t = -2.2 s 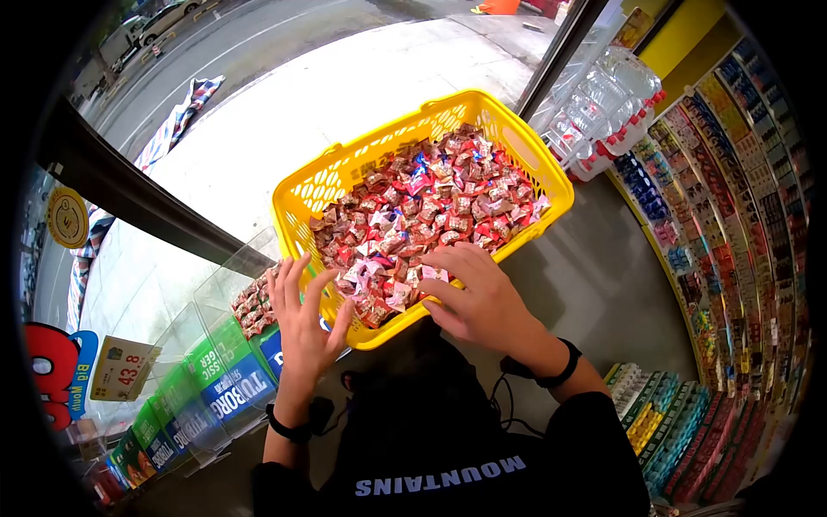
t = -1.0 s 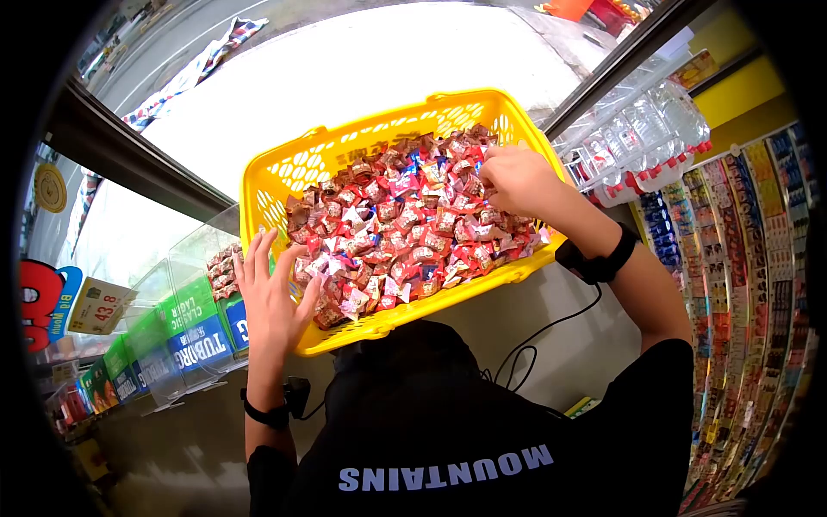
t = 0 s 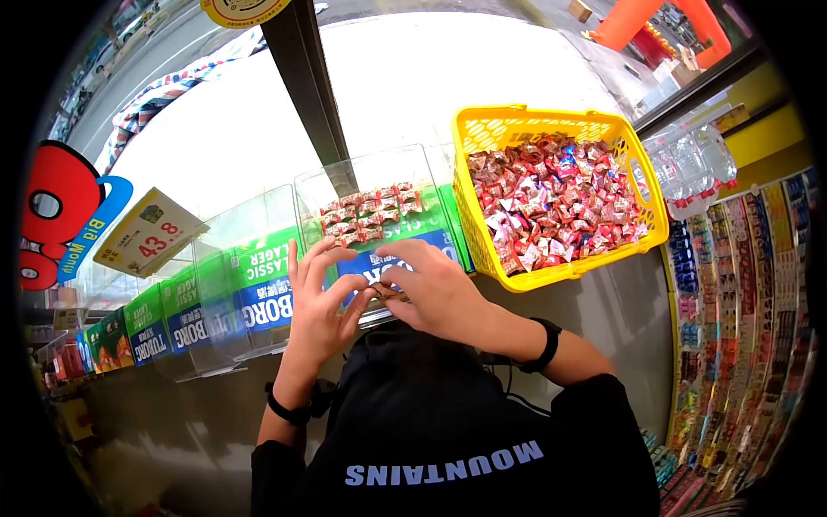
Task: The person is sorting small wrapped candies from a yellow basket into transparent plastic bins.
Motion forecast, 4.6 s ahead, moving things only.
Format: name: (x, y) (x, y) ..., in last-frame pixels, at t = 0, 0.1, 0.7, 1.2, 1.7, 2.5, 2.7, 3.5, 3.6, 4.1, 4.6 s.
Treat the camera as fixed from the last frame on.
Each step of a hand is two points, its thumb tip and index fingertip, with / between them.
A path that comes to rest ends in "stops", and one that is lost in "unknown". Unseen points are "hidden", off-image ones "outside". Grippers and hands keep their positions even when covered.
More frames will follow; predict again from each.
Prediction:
small red-brown wrapped candy: (382, 290) (375, 285) (382, 267) (372, 259) (389, 231) (382, 230) (390, 229) stops
left hand: (364, 291)/(360, 289) (355, 291)/(351, 288) (366, 276)/(359, 272) (359, 263)/(354, 263) (350, 260)/(342, 246) (352, 264)/(340, 245) (350, 264)/(341, 243) (468, 241)/(471, 214) (505, 239)/(510, 212) (547, 241)/(548, 226) (551, 243)/(552, 226)
right hand: (389, 300)/(388, 280) (382, 295)/(382, 280) (390, 274)/(392, 267) (378, 266)/(373, 251) (397, 235)/(392, 229) (387, 229)/(382, 222) (380, 280)/(374, 267) (575, 256)/(584, 231) (599, 243)/(607, 223) (621, 233)/(625, 218) (624, 166)/(620, 156)

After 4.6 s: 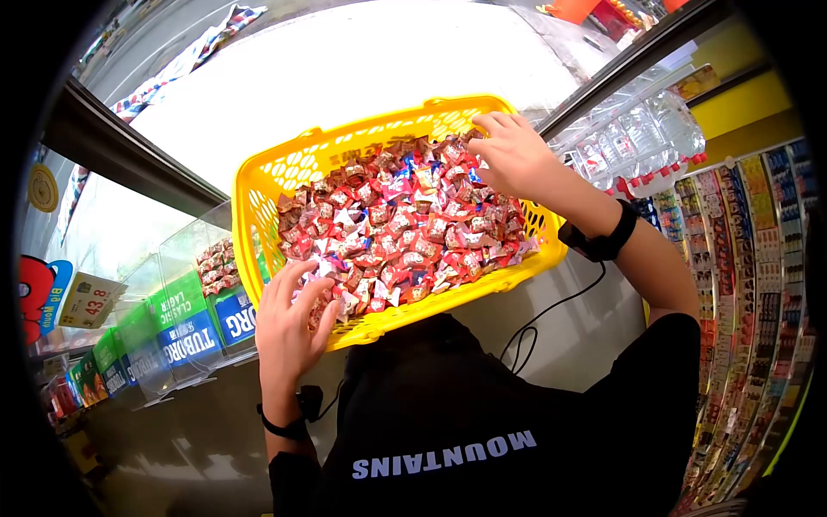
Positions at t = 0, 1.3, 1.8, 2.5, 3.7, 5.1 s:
small red-brown wrapped candy: hidden hidden (242, 367) (216, 364) (228, 269) hidden
left hand: (331, 304)/(326, 286) (370, 332)/(372, 305) (238, 371)/(229, 369) (221, 374)/(219, 348) (239, 274)/(225, 251) (333, 318)/(329, 290)
right hand: (484, 167)/(476, 154) (426, 297)/(428, 285) (252, 367)/(249, 357) (223, 374)/(218, 365) (258, 329)/(249, 315) (434, 302)/(437, 293)

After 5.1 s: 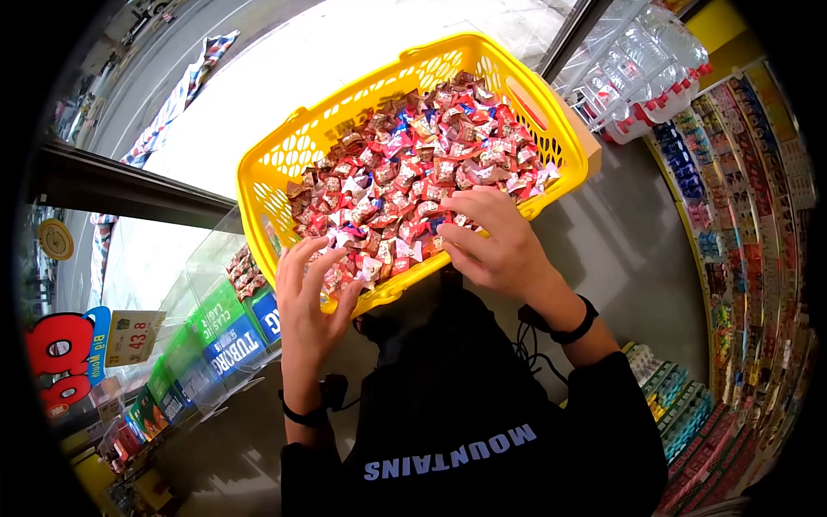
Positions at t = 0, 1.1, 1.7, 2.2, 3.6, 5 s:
small red-brown wrapped candy: hidden hidden (433, 242) (411, 302) (271, 324) (303, 247)
left hand: (351, 283)/(340, 254) (360, 263)/(351, 244) (425, 268)/(401, 246) (415, 311)/(400, 302) (241, 354)/(219, 339) (253, 352)/(227, 330)
right hand: (451, 244)/(450, 232) (502, 174)/(503, 146) (452, 240)/(445, 225) (426, 296)/(422, 283) (243, 337)/(236, 332) (275, 375)/(257, 367)

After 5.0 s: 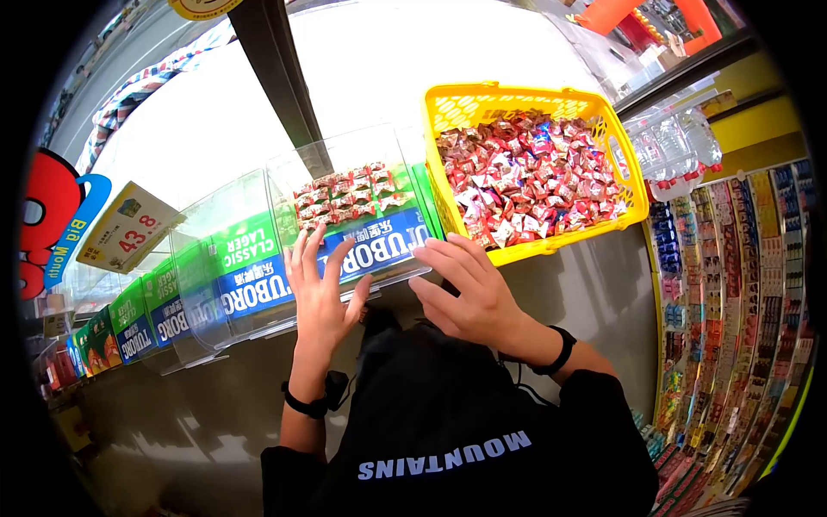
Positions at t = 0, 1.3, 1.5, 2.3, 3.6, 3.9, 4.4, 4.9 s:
small red-brown wrapped candy: hidden hidden (508, 170) (393, 277) (334, 234) (327, 236) stops
left hand: (363, 278)/(348, 241) (492, 190)/(487, 178) (522, 184)/(517, 171) (401, 292)/(392, 274) (306, 268)/(297, 224) stops
right hand: (426, 300)/(420, 283) (586, 213)/(595, 206) (585, 214)/(591, 206) (418, 283)/(405, 272) (344, 232)/(340, 227) (332, 227)/(332, 223) (329, 223)/(330, 222) (326, 226)/(324, 221)

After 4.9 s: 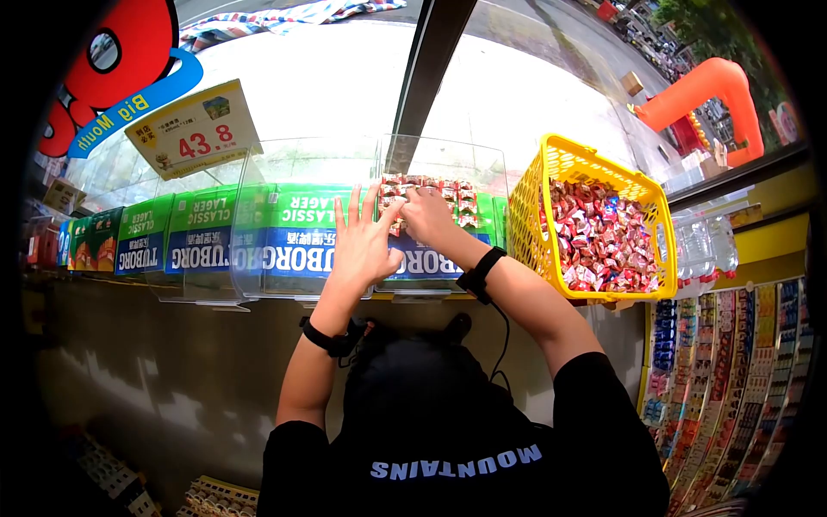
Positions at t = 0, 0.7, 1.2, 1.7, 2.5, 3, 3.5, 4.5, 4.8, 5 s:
small red-brown wrapped candy: (395, 229) (406, 224) (417, 219) hidden hidden hidden hidden hidden hidden hidden
small red-brown wrapped candy: hidden hidden hidden hidden hidden hidden hidden (592, 273) (510, 268) (461, 263)
left hand: (388, 249)/(400, 201) (389, 250)/(399, 201) (391, 245)/(402, 198) (520, 248)/(545, 203) (590, 256)/(601, 236) (591, 251)/(599, 235) (592, 253)/(599, 234) (583, 280)/(588, 273) (496, 277)/(501, 268) (454, 266)/(456, 256)
right hand: (406, 220)/(405, 215) (385, 216)/(387, 209) (446, 292)/(446, 275) (603, 286)/(611, 272) (661, 273)/(667, 265) (593, 266)/(585, 251) (595, 256)/(591, 246) (602, 280)/(603, 266) (518, 276)/(527, 262) (466, 267)/(475, 257)

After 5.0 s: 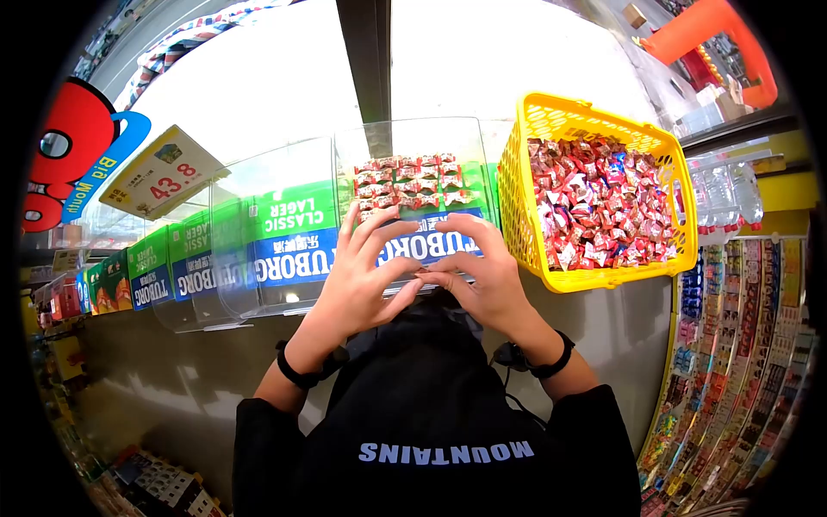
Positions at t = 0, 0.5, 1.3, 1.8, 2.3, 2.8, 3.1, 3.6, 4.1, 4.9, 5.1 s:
small red-brown wrapped candy: (423, 274) (406, 262) (395, 240) (403, 216) (403, 210) (399, 211) (410, 211) (410, 211) hidden hidden hidden
left hand: (416, 279)/(415, 269) (392, 262)/(387, 260) (379, 240)/(374, 232) (375, 240)/(373, 215) (377, 241)/(373, 216) (377, 242)/(374, 216) (378, 243)/(373, 218) (389, 257)/(394, 229) (544, 263)/(559, 221) (591, 257)/(598, 217) (590, 258)/(596, 218)
right hand: (428, 280)/(437, 267) (417, 256)/(421, 249) (407, 249)/(405, 233) (415, 219)/(413, 211) (414, 214)/(415, 206) (409, 209)/(408, 199) (419, 255)/(413, 241) (521, 281)/(537, 254) (600, 277)/(617, 255) (664, 230)/(661, 217) (605, 211)/(606, 202)

